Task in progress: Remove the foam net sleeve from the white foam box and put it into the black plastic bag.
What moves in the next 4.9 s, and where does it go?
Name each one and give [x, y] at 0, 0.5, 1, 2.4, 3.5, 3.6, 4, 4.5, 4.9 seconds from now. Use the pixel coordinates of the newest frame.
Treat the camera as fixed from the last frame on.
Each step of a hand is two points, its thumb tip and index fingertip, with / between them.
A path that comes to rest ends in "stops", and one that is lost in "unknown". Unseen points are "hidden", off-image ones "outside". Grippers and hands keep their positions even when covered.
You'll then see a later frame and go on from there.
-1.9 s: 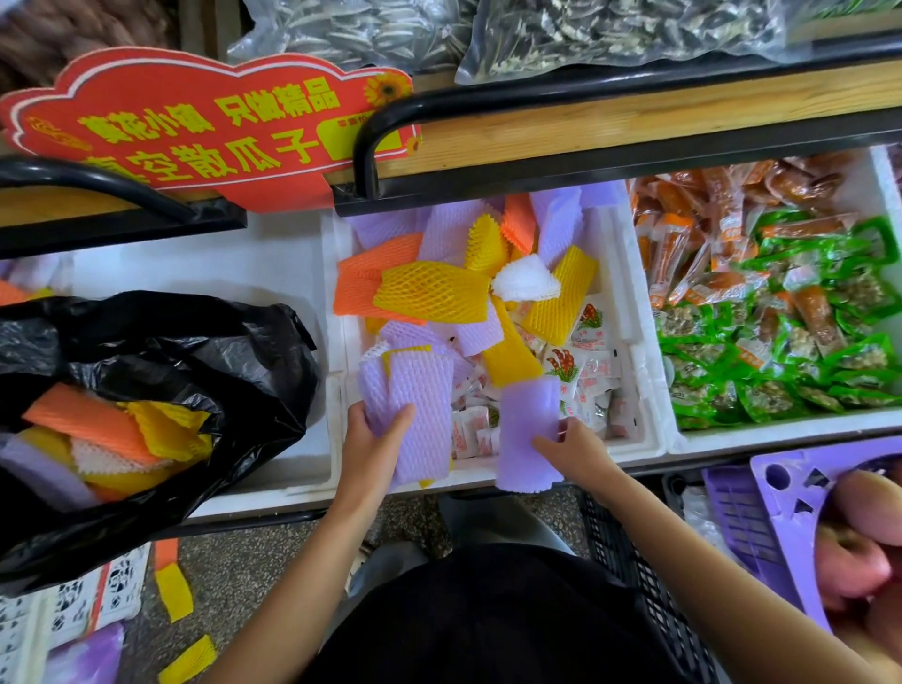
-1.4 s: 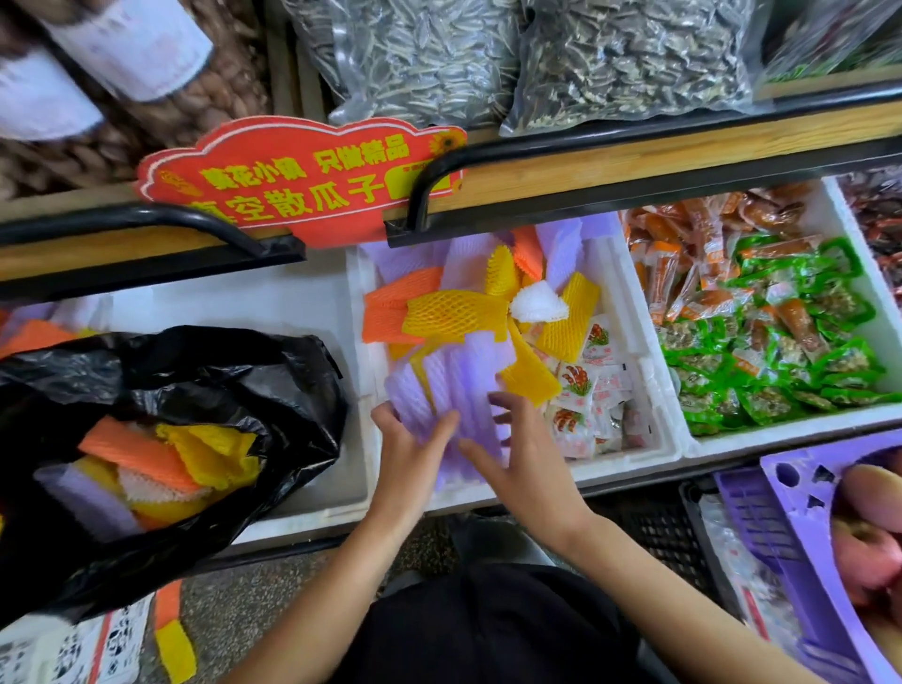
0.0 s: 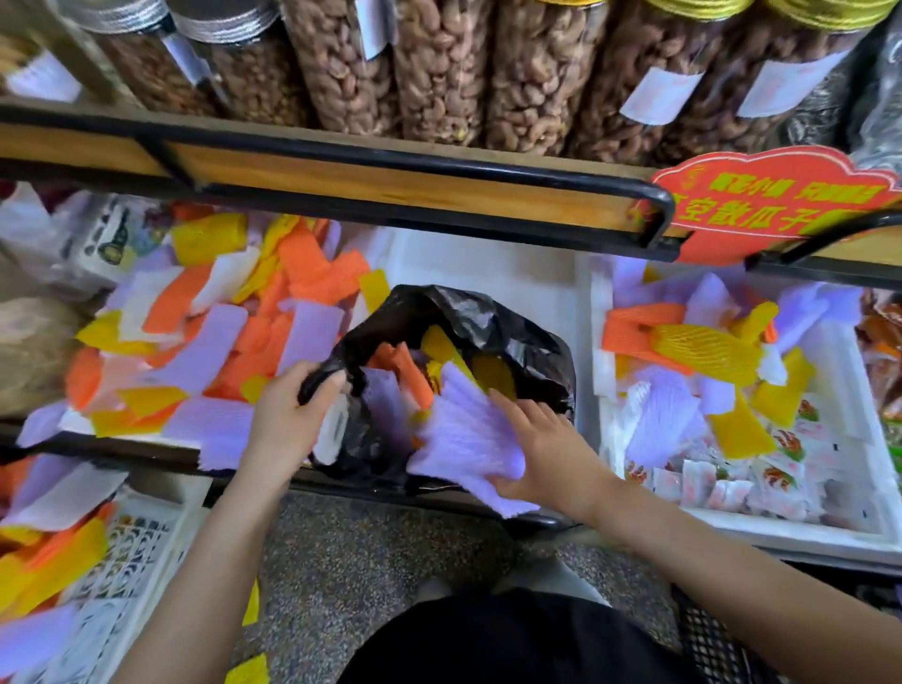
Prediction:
black plastic bag: [444, 381] [470, 366] [461, 374] [422, 373] stops
bunch of purple foam net sleeves: [468, 434] [439, 341] [450, 367] [458, 377] stops
stack of yellow, purple and orange foam sleeves: [706, 353] [706, 353] [706, 353] [702, 395] [634, 434] [627, 440] [685, 445] [645, 431] [618, 438]
purple foam net sleeve: hidden hidden hidden [732, 464] [676, 486] [677, 487] [718, 433] [658, 426] [628, 429]
left hand: [339, 372]/[338, 372] [343, 347]/[360, 352] [380, 345]/[382, 338] [663, 394]/[655, 396] [641, 430]/[625, 417] [634, 434]/[617, 422] [696, 422]/[651, 432] [666, 438]/[638, 417] [639, 432]/[610, 424]
right hand: [490, 469]/[500, 383] [445, 383]/[475, 333] [479, 393]/[473, 366] [721, 388]/[722, 384] [686, 503]/[684, 466] [686, 500]/[683, 464] [733, 438]/[720, 424] [678, 373]/[675, 342] [685, 360]/[674, 339]

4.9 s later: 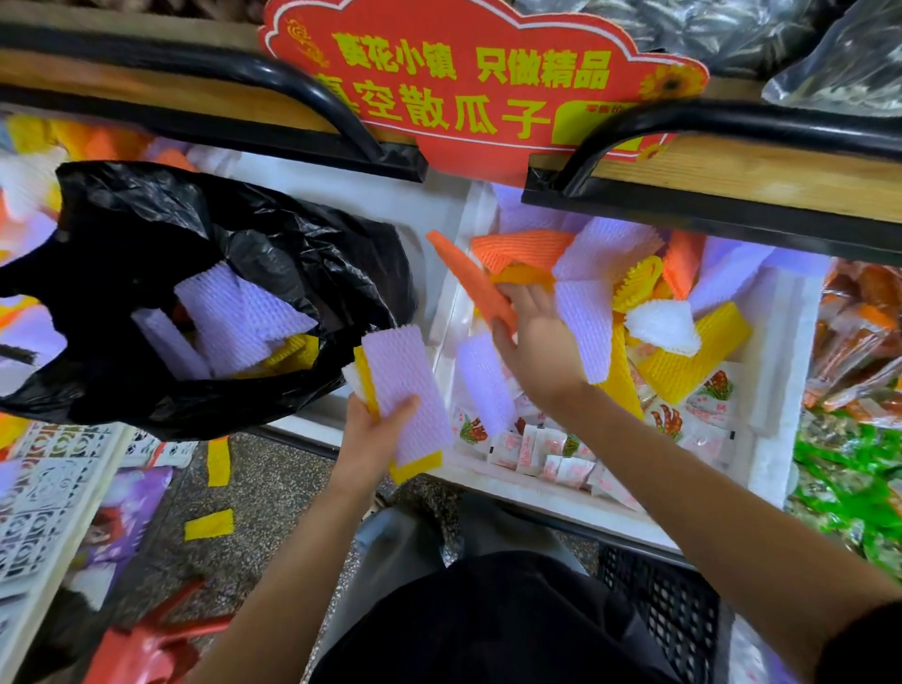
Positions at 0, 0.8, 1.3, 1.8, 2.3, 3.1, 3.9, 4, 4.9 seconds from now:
black plastic bag: [218, 296] [218, 296] [218, 296] [218, 296] [269, 305] [257, 313] [243, 325] stops
stack of yellow, purple and orange foam sleeves: [399, 399] [346, 398] [367, 376] [292, 276] [145, 354] [141, 297] [194, 316] stops
orange foam net sleeve: [472, 281] [361, 387] [390, 369] [336, 244] [169, 328] [147, 282] [200, 300] stops
purple foam net sleeve: [485, 381] [475, 376] [472, 349] [353, 233] hidden hidden hidden hidden hidden
stack of yellow, white and purple foam sleeves: [585, 327] [585, 327] [585, 327] [585, 327] [585, 327] [585, 327] [585, 327] [585, 327] [581, 348]
left hand: [413, 396]/[394, 382] [359, 403]/[335, 386] [388, 386]/[367, 364] [271, 378]/[294, 302] [42, 312]/[38, 297] outside [252, 336]/[271, 310] [358, 352]/[381, 327] [582, 343]/[572, 346]
right hand: [499, 315]/[499, 286] [463, 407]/[495, 370] [466, 380]/[477, 354] [309, 360]/[371, 287] [196, 378]/[206, 305] [169, 334]/[175, 287] [483, 382]/[506, 344] [543, 386]/[581, 347] [644, 321]/[661, 294]

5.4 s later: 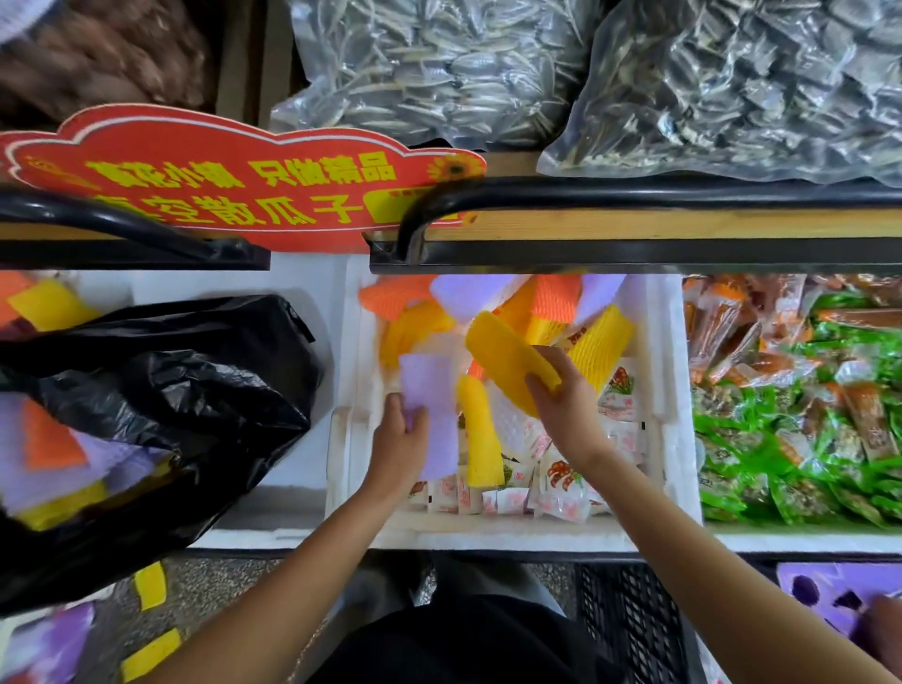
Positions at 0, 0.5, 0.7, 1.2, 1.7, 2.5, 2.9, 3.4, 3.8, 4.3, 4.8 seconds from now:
stack of yellow, white and purple foam sleeves: [430, 413] [434, 450] [445, 463] [421, 465] [386, 484] [427, 458] [463, 450] [437, 458] [425, 461] [419, 460] [344, 483]
yellow foam net sleeve: [510, 362] [434, 450] [445, 463] [407, 471] [362, 488] hidden hidden hidden hidden hidden hidden
white foam net sleeve: [505, 403] [477, 453] [487, 463] [446, 457] [404, 480] [444, 457] hidden hidden hidden hidden hidden
yellow foam net sleeve: [479, 430] hidden hidden hidden [469, 432] [478, 439] [493, 445] [452, 458] [439, 459] hidden hidden
yellow foam net sleeve: [598, 350] [598, 350] [598, 350] [598, 350] [598, 350] [598, 350] [598, 350] [590, 352] [570, 363] [436, 452] [360, 477]
left hand: [421, 404]/[416, 414] [442, 428]/[436, 415] [449, 442]/[448, 425] [414, 433]/[424, 428] [399, 477]/[379, 456] [444, 435]/[442, 432] [466, 418]/[453, 419] [450, 443]/[432, 424] [437, 443]/[422, 429] [445, 448]/[415, 434] [365, 476]/[327, 456]
right hand: [532, 373]/[529, 345] [467, 481]/[479, 425] [476, 460]/[488, 423] [448, 447]/[459, 418] [469, 448]/[502, 403] [491, 453]/[501, 421] [498, 448]/[507, 422] [568, 385]/[599, 369] [573, 386]/[600, 363] [433, 495]/[425, 447] [444, 382]/[472, 364]

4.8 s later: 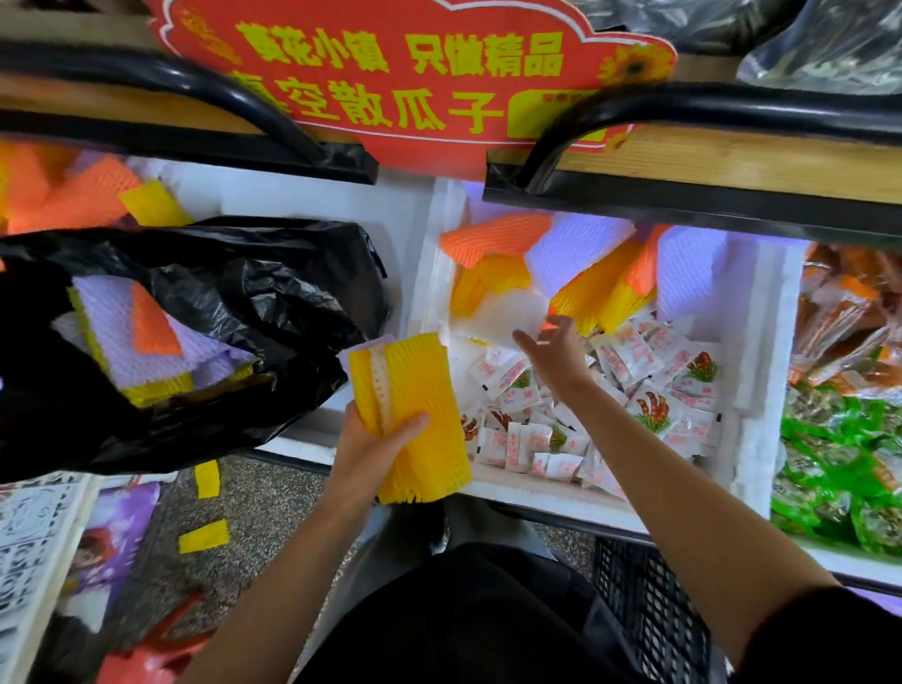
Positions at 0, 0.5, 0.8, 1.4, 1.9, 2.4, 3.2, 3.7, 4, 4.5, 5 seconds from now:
black plastic bag: [183, 343] [183, 343] [183, 343] [293, 333] [312, 343] [319, 341] [205, 337] [224, 319] [259, 348] [264, 340] [267, 333]
stack of yellow, white and purple foam sleeves: [409, 416] [396, 398] [290, 403] outside [20, 342] [14, 352] [155, 420] [176, 299] [293, 398] [302, 377] [286, 420]
white foam net sleeve: [503, 316] [432, 373] [314, 405] outside [48, 373] [33, 387] [138, 467] [194, 319] [293, 418] hidden hidden
left hand: [430, 413]/[392, 388] [402, 390]/[390, 370] [331, 428]/[294, 368] outside [32, 379]/outside [20, 386]/outside [148, 432]/[131, 335] [168, 324]/[100, 264] [290, 402]/[284, 350] [323, 440]/[322, 394] [349, 450]/[334, 415]
right hand: [513, 338]/[543, 324] [456, 439]/[447, 412] [331, 491]/[323, 449] [206, 318]/[211, 283] [302, 285]/[298, 305] [223, 403]/[261, 344] [172, 305]/[140, 320] [227, 299]/[227, 294] [244, 276]/[243, 270] [292, 248]/[272, 236] [441, 341]/[438, 321]

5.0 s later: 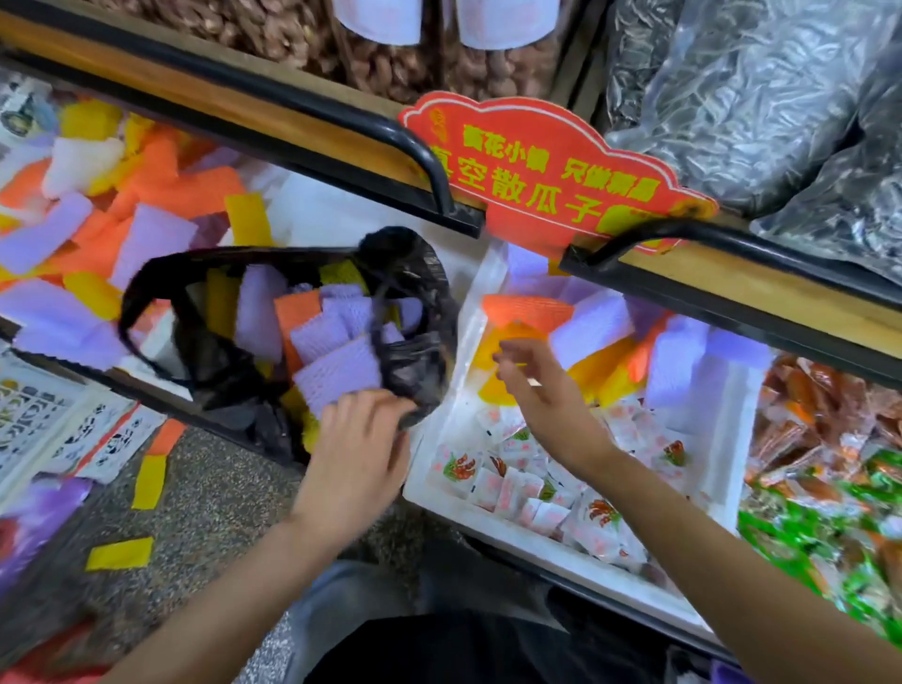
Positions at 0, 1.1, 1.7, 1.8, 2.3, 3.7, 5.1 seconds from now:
stack of orange, purple and yellow foam sleeves: [641, 353] [632, 362] [605, 410] [595, 408] [577, 404] [503, 439] [503, 442]
purple and yellow foam net sleeves: hidden hidden hidden hidden hidden [605, 441] [610, 408]
left hand: [407, 435]/[405, 401] [591, 371]/[576, 343] [569, 406]/[564, 415] [589, 408]/[585, 420] [577, 409]/[584, 400] [531, 439]/[499, 427] [535, 444]/[501, 432]
right hand: [501, 363]/[499, 348] [645, 385]/[660, 362] [603, 457]/[624, 420] [585, 458]/[611, 420] [580, 455]/[613, 403] [617, 449]/[639, 424] [622, 436]/[643, 419]

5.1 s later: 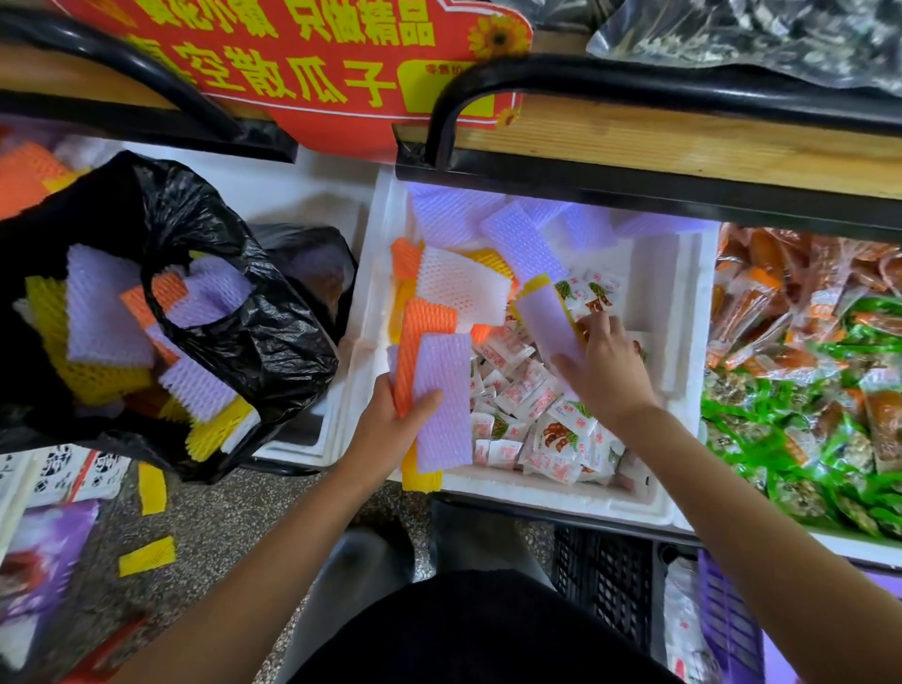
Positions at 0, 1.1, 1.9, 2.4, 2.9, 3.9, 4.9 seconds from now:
black plastic bag: [169, 313] [169, 313] [153, 355] [146, 344] [175, 337] [197, 359] [197, 359]
stack of orange, purple and yellow foam sleeves: [430, 392] outside [93, 364] [155, 349] [231, 335] [229, 369] [229, 369]
purple and yellow foam net sleeves: [550, 324] outside [90, 412] [151, 387] [236, 376] [223, 398] [223, 398]
white foam net sleeve: [462, 286] [462, 286] [462, 286] [462, 286] [462, 286] [462, 286] [460, 369]
purple foam net sleeve: [523, 244] [523, 244] [523, 244] [523, 244] [523, 244] [523, 244] [502, 256]
left hand: [448, 392]/[424, 382] outside [52, 424]/[21, 302] [128, 383]/[80, 291] [210, 346]/[220, 285] [480, 291]/[474, 250] [453, 372]/[435, 367]
right hand: [556, 356]/[578, 331] [147, 395]/[131, 344] [155, 330]/[165, 323] [79, 328]/[56, 341] [99, 309]/[78, 332] [547, 288]/[550, 259] [493, 271]/[521, 264]

